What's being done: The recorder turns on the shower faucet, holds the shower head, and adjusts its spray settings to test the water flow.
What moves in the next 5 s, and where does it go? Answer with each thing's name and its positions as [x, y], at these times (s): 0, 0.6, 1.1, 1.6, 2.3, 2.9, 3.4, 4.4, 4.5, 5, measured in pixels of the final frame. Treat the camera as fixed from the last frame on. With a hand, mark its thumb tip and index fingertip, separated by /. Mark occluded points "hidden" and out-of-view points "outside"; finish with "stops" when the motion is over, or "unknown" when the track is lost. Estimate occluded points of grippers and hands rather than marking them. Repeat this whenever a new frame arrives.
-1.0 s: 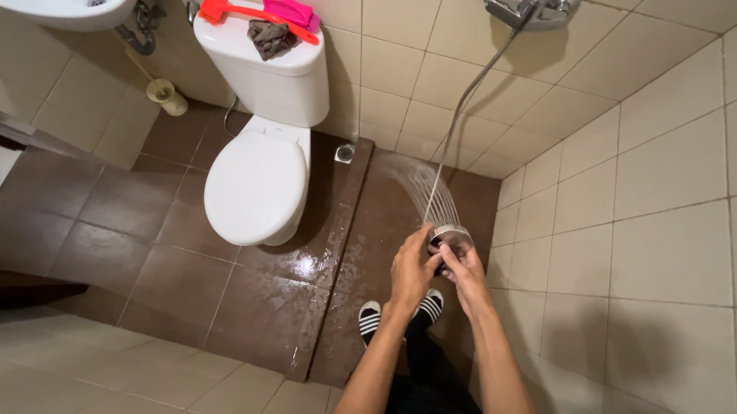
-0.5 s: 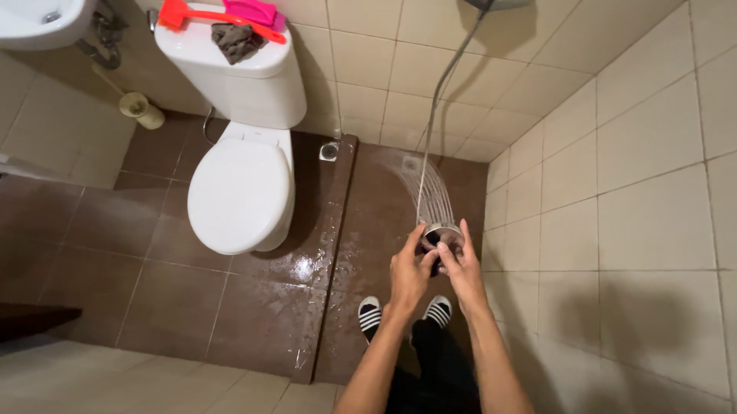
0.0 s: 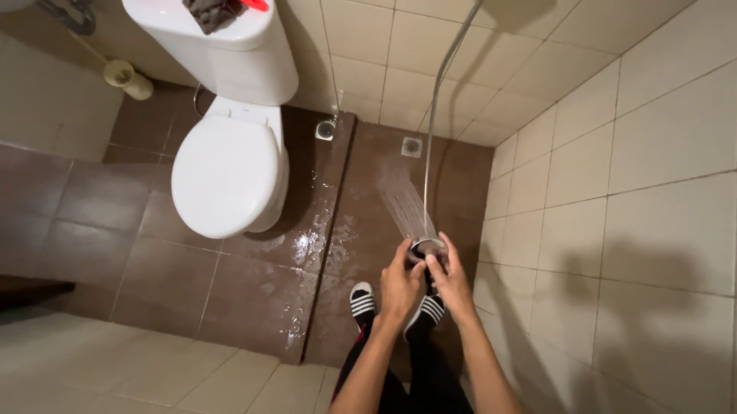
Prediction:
chrome handheld shower head: [427, 252] [450, 248] [387, 245] [354, 241] [334, 233] [328, 229] [355, 216] [360, 227] [355, 232] [349, 235]
left hand: [422, 264]/[410, 238] [444, 258]/[433, 233] [384, 254]/[370, 240] [353, 244]/[341, 232] [338, 226]/[326, 233] [332, 218]/[314, 231] [367, 218]/[341, 213] [364, 228]/[354, 227] [359, 231]/[346, 232] [353, 236]/[340, 237]
right hand: [429, 257]/[442, 234] [452, 253]/[466, 232] [391, 247]/[396, 224] [365, 248]/[356, 224] [347, 237]/[337, 215] [353, 236]/[345, 225] [375, 234]/[371, 221] [380, 243]/[377, 225] [375, 244]/[371, 224] [362, 243]/[355, 221]

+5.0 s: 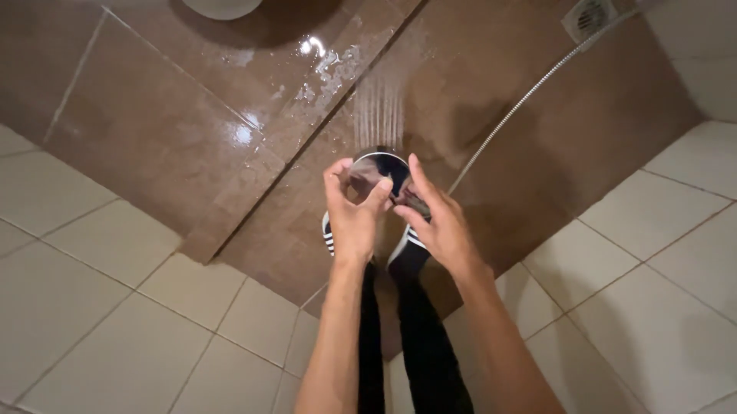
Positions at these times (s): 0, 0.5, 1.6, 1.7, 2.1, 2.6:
chrome handheld shower head: [379, 176] [377, 184] [380, 186] [378, 191] [368, 201] [418, 200]
left hand: [387, 183]/[354, 161] [386, 190]/[346, 186] [373, 203]/[353, 178] [373, 207]/[353, 183] [365, 216]/[342, 200] [404, 226]/[390, 218]
right hand: [396, 212]/[414, 156] [388, 206]/[394, 151] [378, 202]/[400, 160] [379, 208]/[395, 162] [379, 222]/[381, 172] [432, 223]/[429, 169]

